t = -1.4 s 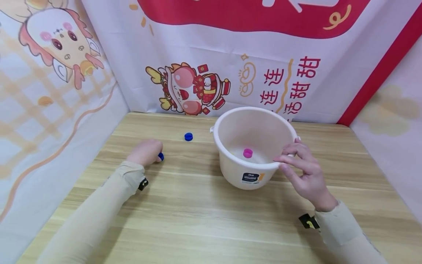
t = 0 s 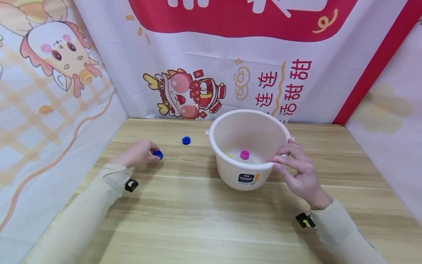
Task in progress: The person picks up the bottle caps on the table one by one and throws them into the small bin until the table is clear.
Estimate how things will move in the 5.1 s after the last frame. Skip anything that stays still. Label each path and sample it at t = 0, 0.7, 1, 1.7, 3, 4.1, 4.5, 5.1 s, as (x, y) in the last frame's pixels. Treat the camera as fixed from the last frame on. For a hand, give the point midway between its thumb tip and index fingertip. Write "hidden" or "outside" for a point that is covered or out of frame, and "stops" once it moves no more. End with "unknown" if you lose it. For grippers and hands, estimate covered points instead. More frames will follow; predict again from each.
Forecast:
blue bottle cap: (158, 155) (204, 116) (230, 113) (253, 115) hidden hidden hidden hidden
blue bottle cap: (187, 140) (187, 140) (187, 140) (187, 140) (187, 140) (183, 136) (184, 121) (211, 99)
left hand: (158, 158) (203, 120) (230, 118) (252, 119) (193, 128) (183, 139) (184, 123) (211, 102)

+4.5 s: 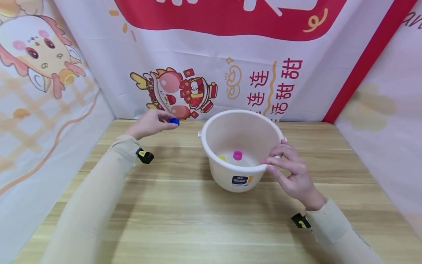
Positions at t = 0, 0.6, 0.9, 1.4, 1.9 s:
blue bottle cap: (174, 122) (200, 101) (218, 96) (250, 100) (258, 107)
left hand: (175, 124) (202, 103) (218, 97) (245, 100) (253, 107)

